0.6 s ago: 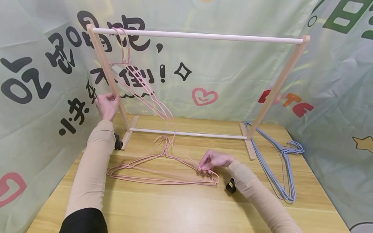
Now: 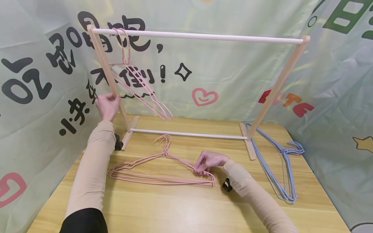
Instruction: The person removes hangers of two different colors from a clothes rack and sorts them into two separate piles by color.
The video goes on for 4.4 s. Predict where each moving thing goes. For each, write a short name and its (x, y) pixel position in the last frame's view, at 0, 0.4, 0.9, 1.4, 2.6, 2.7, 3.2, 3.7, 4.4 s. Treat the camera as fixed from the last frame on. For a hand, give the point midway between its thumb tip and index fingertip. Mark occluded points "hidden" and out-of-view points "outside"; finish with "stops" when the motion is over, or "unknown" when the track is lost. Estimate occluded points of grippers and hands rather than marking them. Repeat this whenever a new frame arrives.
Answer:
right hand: (199, 172) (198, 167) (177, 117) (161, 103) (159, 107) (160, 108) (163, 108) (164, 107) (169, 111)

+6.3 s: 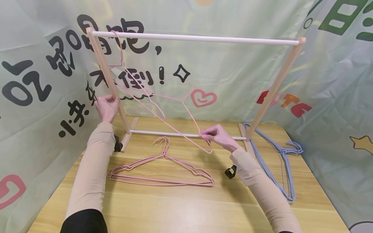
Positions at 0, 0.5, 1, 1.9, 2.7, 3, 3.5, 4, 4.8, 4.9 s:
pink wire hanger: (175, 113) (180, 127) (173, 144) (164, 166) stops
right hand: (204, 136) (209, 148) (205, 160) (200, 174) (199, 175) (199, 173) (187, 140) (161, 107) (153, 105) (152, 106)

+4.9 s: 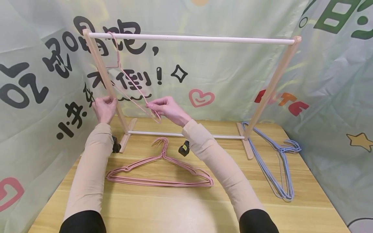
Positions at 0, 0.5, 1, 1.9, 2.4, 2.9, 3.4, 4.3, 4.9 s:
pink wire hanger: (126, 85) (125, 86) (125, 84) (125, 82) (132, 88) (150, 96) (158, 103) (172, 123) (176, 145)
right hand: (150, 106) (149, 107) (149, 108) (153, 109) (161, 116) (174, 122) (187, 128) (205, 145) (212, 161)

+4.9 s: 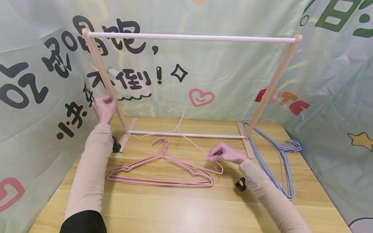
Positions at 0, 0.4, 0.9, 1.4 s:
pink wire hanger: (177, 144) (169, 158) (164, 166) (164, 167)
right hand: (212, 160) (208, 170) (204, 174) (203, 176)

